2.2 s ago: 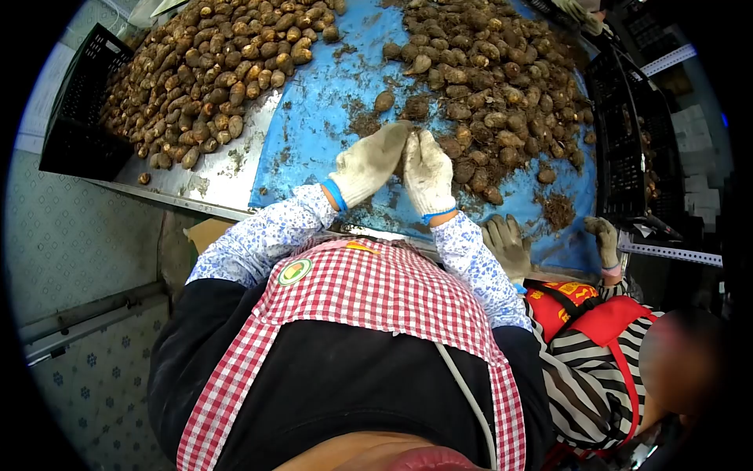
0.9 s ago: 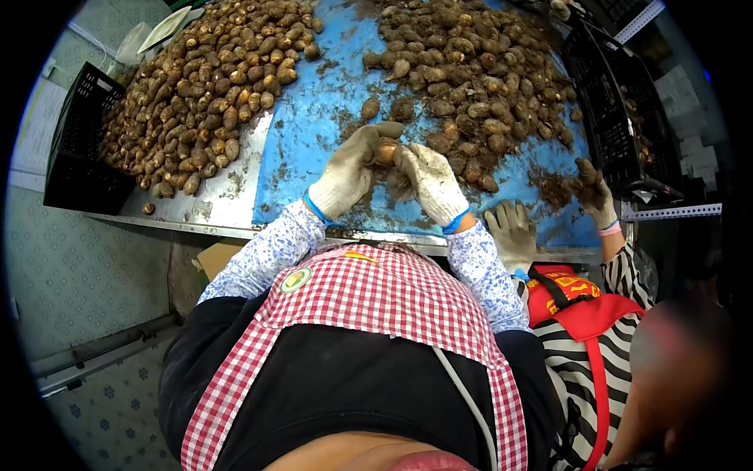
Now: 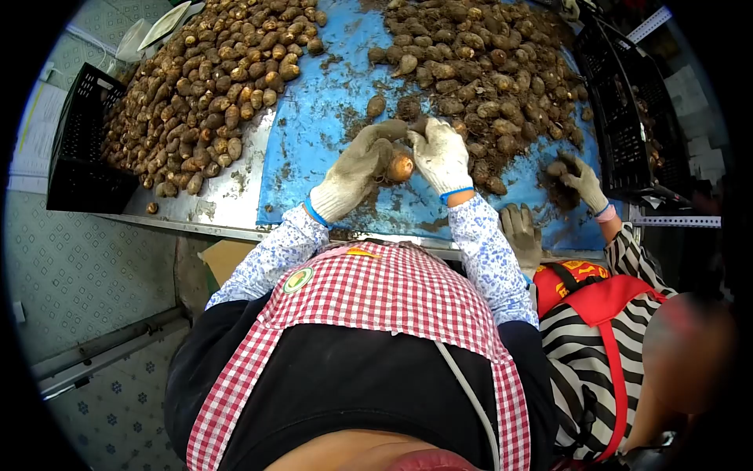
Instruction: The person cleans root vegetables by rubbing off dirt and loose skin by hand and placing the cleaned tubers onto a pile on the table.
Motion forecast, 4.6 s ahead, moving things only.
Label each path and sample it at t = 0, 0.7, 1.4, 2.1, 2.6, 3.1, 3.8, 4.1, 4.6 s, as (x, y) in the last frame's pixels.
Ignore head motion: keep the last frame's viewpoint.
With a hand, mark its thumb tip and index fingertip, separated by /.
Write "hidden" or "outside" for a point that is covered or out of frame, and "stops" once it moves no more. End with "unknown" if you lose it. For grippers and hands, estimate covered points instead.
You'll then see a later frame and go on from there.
brown taro with orange tip: (399, 167) (392, 149) (384, 137) (378, 128) (378, 134) (385, 140) (385, 154) (374, 140) (383, 147)
left hand: (382, 137)/(399, 129) (397, 147)/(392, 121) (361, 125)/(376, 124) (354, 121)/(380, 114) (358, 123)/(378, 119) (374, 129)/(385, 123) (384, 144)/(391, 139) (354, 127)/(372, 128) (366, 130)/(385, 131)
right hand: (411, 133)/(422, 134) (413, 143)/(423, 144) (389, 158)/(400, 159) (408, 147)/(410, 149) (401, 166)/(412, 169) (404, 167)/(401, 158) (395, 149)/(401, 134) (400, 165)/(416, 169) (412, 156)/(416, 145)

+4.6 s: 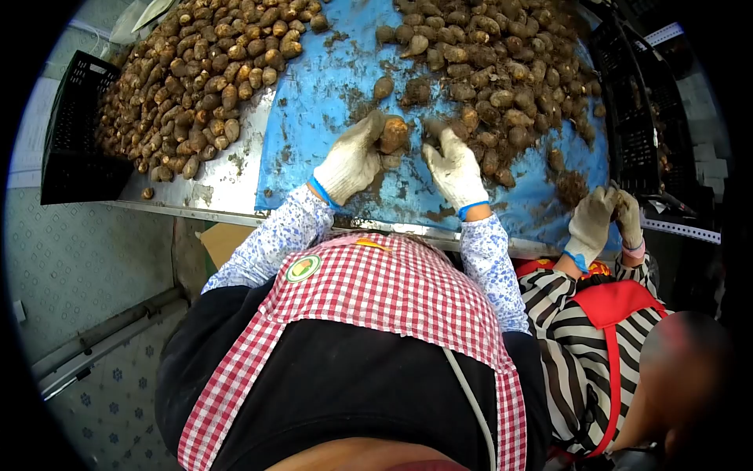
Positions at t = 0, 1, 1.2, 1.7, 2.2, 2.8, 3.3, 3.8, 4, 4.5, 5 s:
brown taro with orange tip: (393, 134) (417, 136) (420, 133) (407, 143) (418, 141) (421, 147) (413, 157) (388, 148) (263, 55) hidden hidden
left hand: (376, 116)/(396, 117) (403, 122)/(409, 113) (413, 134)/(413, 114) (406, 121)/(406, 107) (408, 134)/(406, 124) (408, 135)/(419, 127) (425, 162)/(419, 147) (380, 131)/(388, 127) (243, 50)/(259, 43) (341, 75)/(337, 69) (403, 119)/(409, 118)
right hand: (424, 145)/(428, 133) (409, 153)/(429, 118) (411, 150)/(435, 114) (409, 157)/(422, 122) (408, 157)/(426, 115) (416, 162)/(444, 120) (434, 142)/(439, 127) (423, 153)/(424, 143) (428, 114)/(423, 103) (390, 101)/(390, 74) (419, 120)/(416, 111)

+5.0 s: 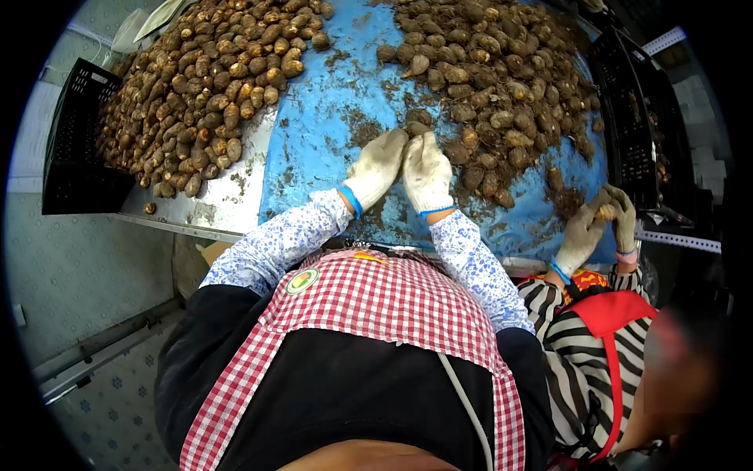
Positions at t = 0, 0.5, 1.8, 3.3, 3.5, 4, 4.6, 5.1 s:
round hairy dirt-caked taro: (419, 118) (419, 118) (419, 118) (419, 118) (419, 118) (419, 118) (419, 118) (394, 125)
left hand: (397, 138)/(403, 137) (390, 152)/(396, 153) (370, 174)/(389, 160) (376, 171)/(382, 164) (360, 144)/(364, 139) (376, 171)/(378, 147) (354, 165)/(366, 156) (139, 65)/(155, 48)
right hand: (413, 139)/(410, 130) (405, 152)/(411, 148) (411, 181)/(415, 157) (381, 194)/(395, 169) (371, 197)/(386, 166) (392, 179)/(401, 158) (366, 182)/(380, 171) (392, 136)/(403, 117)

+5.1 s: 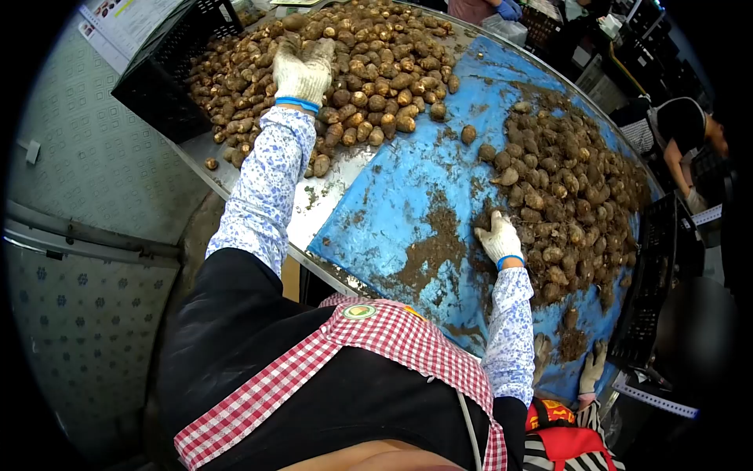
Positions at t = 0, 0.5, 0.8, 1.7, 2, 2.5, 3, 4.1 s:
round hairy dirt-caked taro: (484, 221) (487, 238) (476, 267) (472, 277) (471, 268) (464, 270) stops
left hand: (302, 45)/(322, 39) (486, 220)/(490, 231) (480, 236)/(499, 258) (477, 250)/(489, 273) (468, 236)/(488, 252) (470, 246)/(477, 256) (461, 229)/(480, 260) (468, 232)/(489, 261)
right hand: (478, 230)/(494, 217) (480, 244)/(499, 230) (501, 282)/(502, 279) (472, 286)/(482, 284) (479, 295)/(483, 290) (471, 284)/(484, 270) (484, 272)/(483, 272) (478, 282)/(481, 289)

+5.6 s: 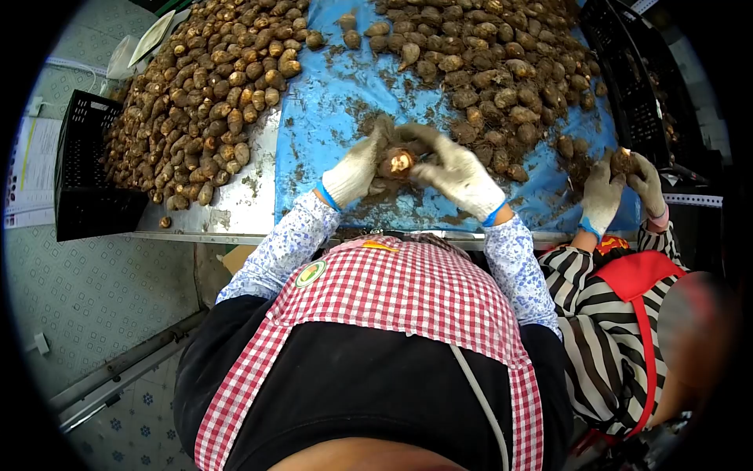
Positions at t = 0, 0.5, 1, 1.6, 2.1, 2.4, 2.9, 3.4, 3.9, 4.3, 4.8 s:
round hairy dirt-caked taro: (398, 161) (409, 152) (414, 156) (417, 143) (422, 144) (420, 148) (414, 140) (408, 146) (406, 138) (400, 140) (395, 146)
left hand: (374, 121)/(400, 134) (397, 123)/(404, 123) (401, 140)/(407, 131) (405, 137)/(400, 125) (414, 143)/(414, 122) (405, 127)/(402, 127) (403, 145)/(405, 118) (402, 151)/(405, 124) (393, 140)/(399, 113) (384, 113)/(391, 107) (397, 148)/(400, 118)
right hand: (411, 165)/(408, 134) (407, 171)/(418, 129) (428, 141)/(429, 127) (411, 158)/(423, 127) (421, 161)/(429, 122) (418, 162)/(422, 123) (414, 153)/(423, 119) (422, 129)/(427, 126) (399, 157)/(409, 118) (393, 160)/(407, 113) (394, 157)/(398, 121)

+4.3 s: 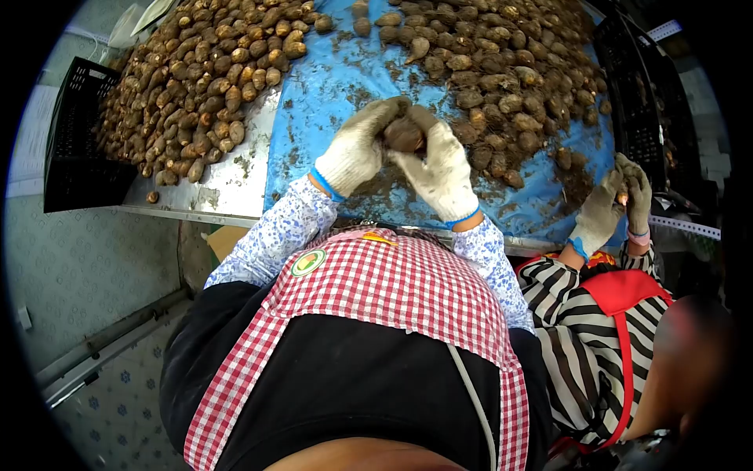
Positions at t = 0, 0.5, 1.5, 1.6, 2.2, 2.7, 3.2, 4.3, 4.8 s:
round hairy dirt-caked taro: (404, 135) (397, 141) (404, 138) (403, 142) (401, 143) (397, 154) (396, 140) (411, 138) (418, 135)
left hand: (390, 107)/(397, 101) (399, 143)/(405, 114) (403, 133)/(410, 117) (399, 131)/(402, 119) (387, 115)/(404, 106) (378, 128)/(395, 112) (393, 131)/(401, 108) (411, 121)/(420, 106) (404, 138)/(422, 117)
right hand: (395, 155)/(414, 110) (394, 153)/(404, 116) (397, 153)/(413, 121) (396, 156)/(408, 127) (405, 141)/(414, 125) (433, 124)/(422, 133) (400, 154)/(405, 142) (403, 150)/(428, 129) (418, 139)/(432, 127)

